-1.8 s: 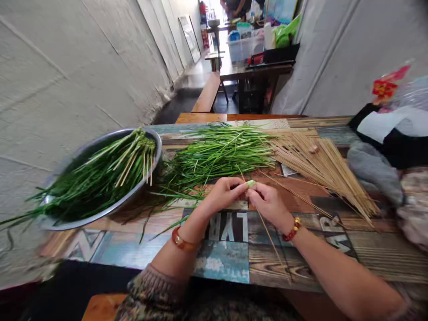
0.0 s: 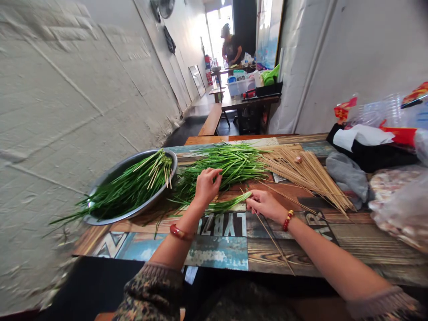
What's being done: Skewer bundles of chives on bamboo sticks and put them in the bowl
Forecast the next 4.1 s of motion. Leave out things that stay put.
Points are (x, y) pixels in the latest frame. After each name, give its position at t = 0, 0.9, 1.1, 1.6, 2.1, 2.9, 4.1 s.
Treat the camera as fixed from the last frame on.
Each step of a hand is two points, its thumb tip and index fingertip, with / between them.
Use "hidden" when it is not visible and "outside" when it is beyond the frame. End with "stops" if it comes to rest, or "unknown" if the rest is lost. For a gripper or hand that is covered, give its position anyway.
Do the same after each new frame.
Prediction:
bamboo skewer: (267, 232) (281, 230) (284, 227) (279, 224) (283, 226) (286, 227) (278, 224)
small bundle of chives: (219, 205) (229, 205) (235, 204) (235, 207) (234, 204) stops
left hand: (220, 176)/(223, 171) (242, 183)/(244, 185) (252, 183)/(251, 186) (248, 187)/(252, 188) (250, 187)/(253, 189) (250, 188)/(252, 190) (254, 192)/(256, 196)
right hand: (246, 201)/(244, 202) (253, 190)/(250, 192) (257, 191)/(252, 191) (257, 194)/(251, 192) (258, 193)/(252, 191) (258, 193)/(251, 191) (257, 193)/(257, 190)

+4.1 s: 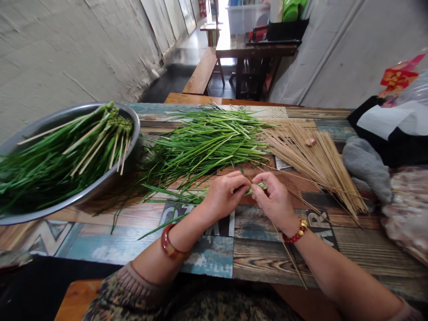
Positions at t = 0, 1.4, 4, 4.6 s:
bamboo skewer: (276, 232) (276, 236) (278, 232) (276, 241)
left hand: (249, 187)/(251, 192) (242, 177)/(243, 180) (246, 184)/(250, 186) (222, 162)/(223, 158)
right hand: (253, 186)/(252, 182) (250, 187)/(243, 180) (252, 185)/(254, 181) (243, 190)/(242, 188)

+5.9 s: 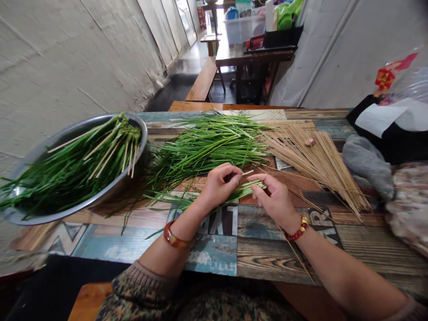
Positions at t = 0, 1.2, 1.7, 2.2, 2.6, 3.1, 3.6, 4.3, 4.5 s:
bamboo skewer: (284, 235) (284, 236) (284, 235) (282, 233) (281, 233) (278, 229) (274, 214) (268, 216) (268, 227)
small bundle of chives: (217, 199) (217, 198) (217, 198) (217, 197) (217, 197) (216, 196) (207, 192) (206, 193) (207, 197)
left hand: (241, 175)/(244, 178) (247, 179)/(250, 181) (247, 181)/(249, 181) (246, 181)/(249, 182) (246, 179)/(248, 185) (249, 184)/(249, 190) (245, 177)/(240, 189) (247, 182)/(241, 193) (246, 185)/(249, 185)
right hand: (251, 185)/(248, 181) (253, 187)/(247, 181) (253, 186)/(248, 182) (253, 186)/(251, 177) (253, 186)/(252, 178) (252, 185)/(251, 174) (250, 186)/(247, 194) (247, 184)/(247, 188) (247, 183)/(247, 180)

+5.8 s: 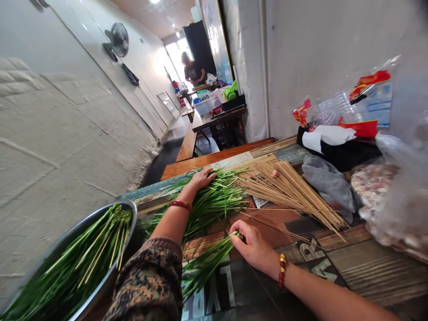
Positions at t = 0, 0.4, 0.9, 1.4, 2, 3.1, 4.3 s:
bamboo skewer: (251, 270) (257, 277) (275, 302) (275, 300) (276, 304) (269, 295) (273, 295)
small bundle of chives: (206, 263) (200, 271) (207, 275) (203, 275) (200, 278) (216, 266) (217, 273)
large pile of loose chives: (204, 200) (198, 206) (196, 221) (195, 216) (194, 221) stops
left hand: (216, 174)/(214, 169) (212, 183)/(202, 184) (204, 238)/(203, 215) (200, 229)/(203, 208) (206, 211)/(209, 205) (225, 234)/(229, 235) (227, 237)/(231, 239)

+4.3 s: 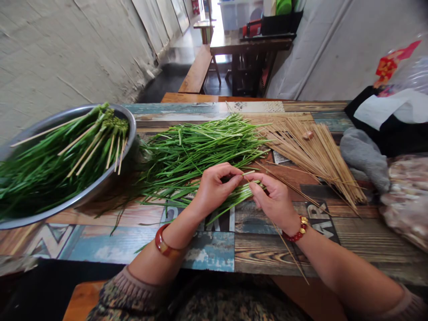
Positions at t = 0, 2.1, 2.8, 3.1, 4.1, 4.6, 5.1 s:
bamboo skewer: (279, 232) (276, 232) (274, 229) (272, 222) (268, 213) (267, 214) (268, 232)
small bundle of chives: (223, 203) (221, 205) (218, 202) (216, 194) (208, 190) (205, 192) (219, 199)
left hand: (243, 176)/(246, 179) (242, 178)/(244, 183) (246, 182)/(249, 186) (245, 184)/(246, 184) (245, 177)/(236, 190) (244, 177)/(239, 189) (233, 169)/(237, 168)
right hand: (250, 184)/(243, 179) (250, 184)/(250, 165) (251, 182)/(253, 179) (266, 171)/(252, 169) (247, 185)/(245, 193) (245, 183)/(245, 193) (247, 178)/(245, 183)

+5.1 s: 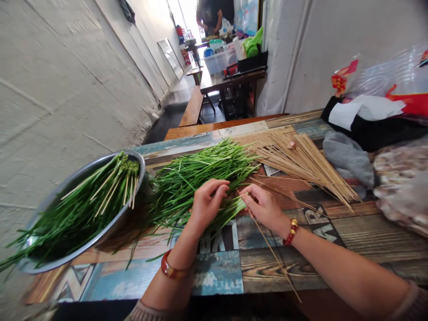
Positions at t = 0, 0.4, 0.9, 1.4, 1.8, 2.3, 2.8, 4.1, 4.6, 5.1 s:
bamboo skewer: (268, 244) (274, 250) (279, 249) (282, 242) (286, 244) (277, 236) (281, 237) (284, 237) (285, 239) (286, 240)
small bundle of chives: (219, 218) (222, 222) (230, 218) (226, 214) (227, 216) (230, 215) (232, 216) (232, 219) stops
single chive stalk: hidden hidden (235, 179) (214, 199) (215, 195) (217, 199) (219, 201) stops
left hand: (228, 188)/(232, 187) (238, 178)/(238, 178) (242, 173)/(242, 175) (237, 176)/(233, 180) (238, 180)/(238, 182) (241, 184)/(241, 188) (243, 187)/(243, 189) (242, 188)/(241, 195) (242, 191)/(240, 198) (241, 192)/(239, 198)
right hand: (241, 195)/(241, 199) (245, 197)/(244, 201) (248, 195)/(246, 199) (253, 188)/(246, 187) (251, 191)/(244, 189) (249, 193)/(244, 189) (248, 192)/(244, 192) (248, 196)/(244, 197) (247, 197)/(246, 199) (248, 198)/(245, 200)

